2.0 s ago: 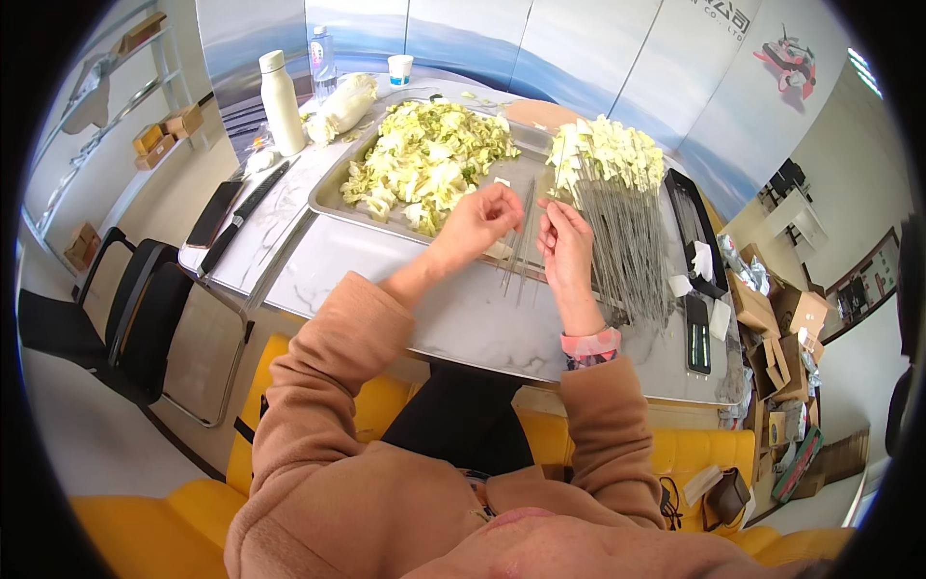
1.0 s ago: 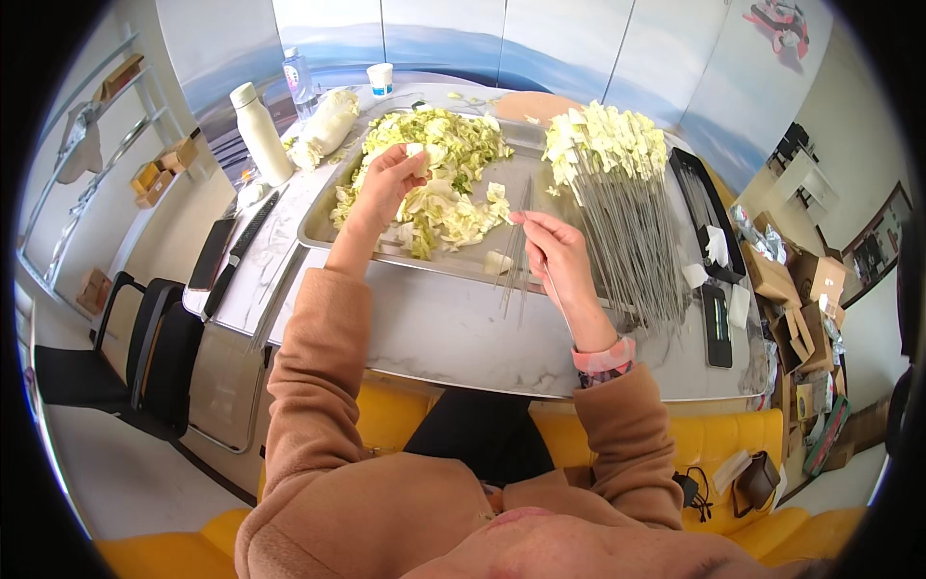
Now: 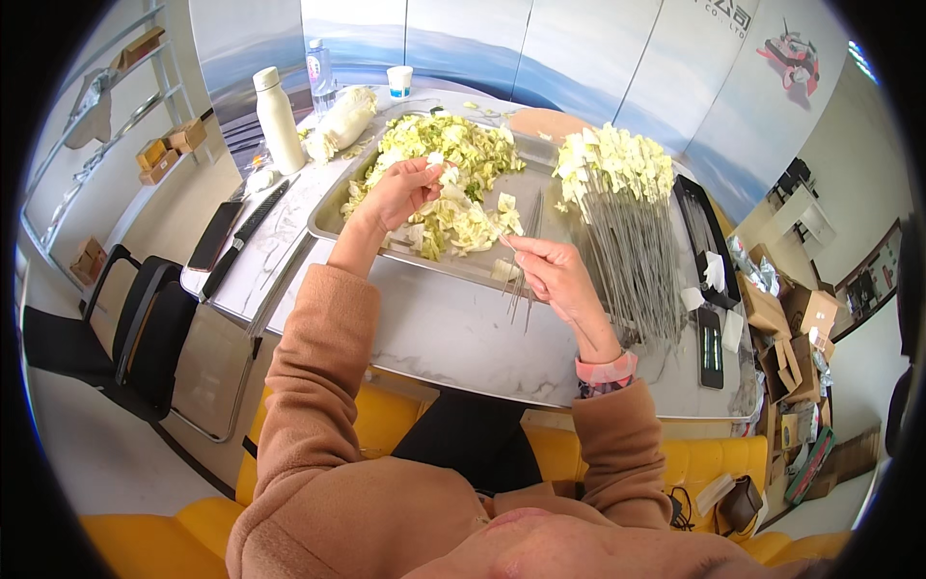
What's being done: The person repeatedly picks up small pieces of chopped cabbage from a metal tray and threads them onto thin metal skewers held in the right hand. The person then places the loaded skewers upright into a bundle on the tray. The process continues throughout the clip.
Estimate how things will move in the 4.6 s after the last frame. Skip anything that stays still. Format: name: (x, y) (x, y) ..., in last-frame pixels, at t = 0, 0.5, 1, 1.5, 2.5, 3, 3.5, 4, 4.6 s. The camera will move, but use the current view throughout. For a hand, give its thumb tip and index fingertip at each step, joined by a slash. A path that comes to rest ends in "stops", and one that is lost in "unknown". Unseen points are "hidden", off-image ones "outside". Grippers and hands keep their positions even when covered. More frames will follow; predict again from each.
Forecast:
left hand: (440, 166)/(446, 171) (440, 171)/(443, 178) (434, 162)/(444, 161) (426, 159)/(433, 168) (448, 188)/(451, 184) (433, 166)/(442, 177) (439, 173)/(442, 169) (440, 183)/(441, 171) (458, 184)/(461, 178)

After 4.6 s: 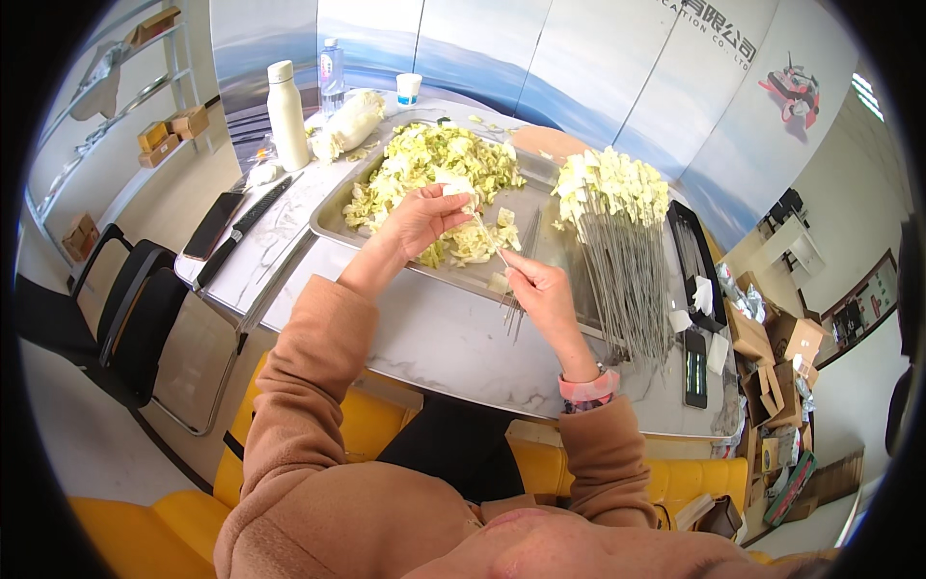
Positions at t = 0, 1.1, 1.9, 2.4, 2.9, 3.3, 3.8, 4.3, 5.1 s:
pale cabbage piece: (457, 191) (492, 215) (516, 212) (506, 213) (494, 221) stops
left hand: (463, 195)/(466, 190) (491, 219)/(498, 217) (433, 172)/(437, 167) (452, 171)/(447, 163) (450, 172)/(446, 164) (459, 178)/(456, 168) (449, 172)/(442, 165) (455, 177)/(448, 164) (450, 174)/(449, 173)
right hand: (510, 272)/(503, 250) (515, 269)/(509, 248) (531, 256)/(526, 239) (525, 259)/(517, 241) (518, 267)/(509, 250) stops

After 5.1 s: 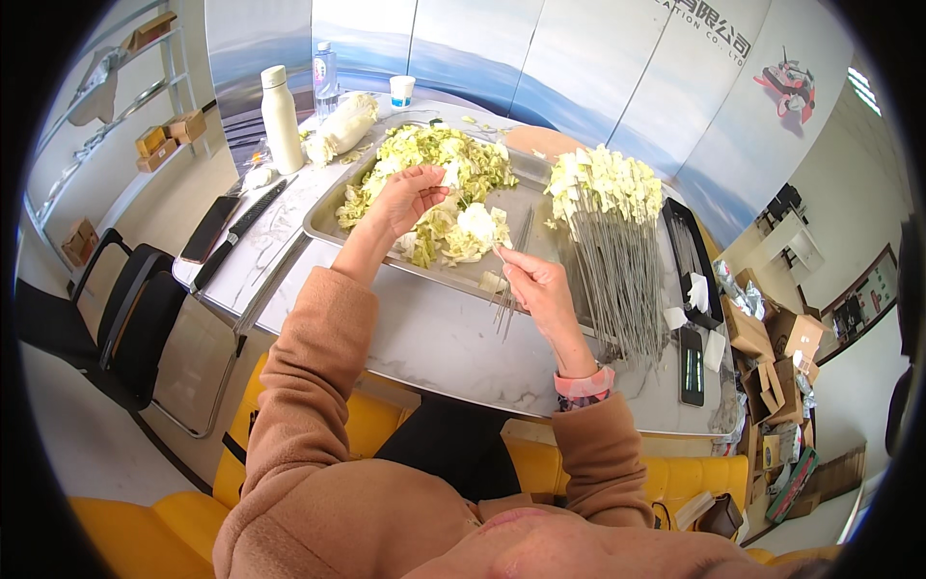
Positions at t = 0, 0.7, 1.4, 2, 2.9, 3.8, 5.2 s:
thin metal skewer: (519, 288) (520, 289) (520, 288) (520, 287) (520, 287) (505, 267) hidden
left hand: (440, 175)/(439, 173) (441, 182)/(440, 180) (440, 181)/(433, 178) (444, 186)/(441, 184) (456, 188)/(455, 191) (457, 191)/(453, 187) (463, 201)/(466, 197)

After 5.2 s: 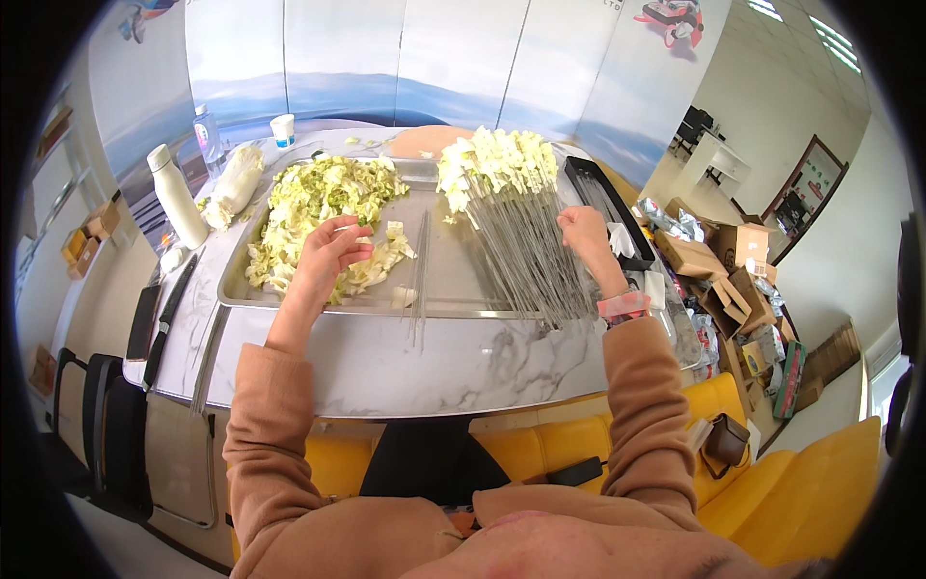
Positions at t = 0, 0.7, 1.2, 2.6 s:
thin metal skewer: hidden (423, 277) (423, 277) (444, 285)
left hand: (353, 227)/(357, 221) (361, 233)/(363, 238) (417, 259)/(408, 258) (331, 227)/(325, 222)
right hand: (560, 219)/(560, 224) (457, 266)/(459, 265) (430, 254)/(434, 255) (428, 252)/(419, 243)

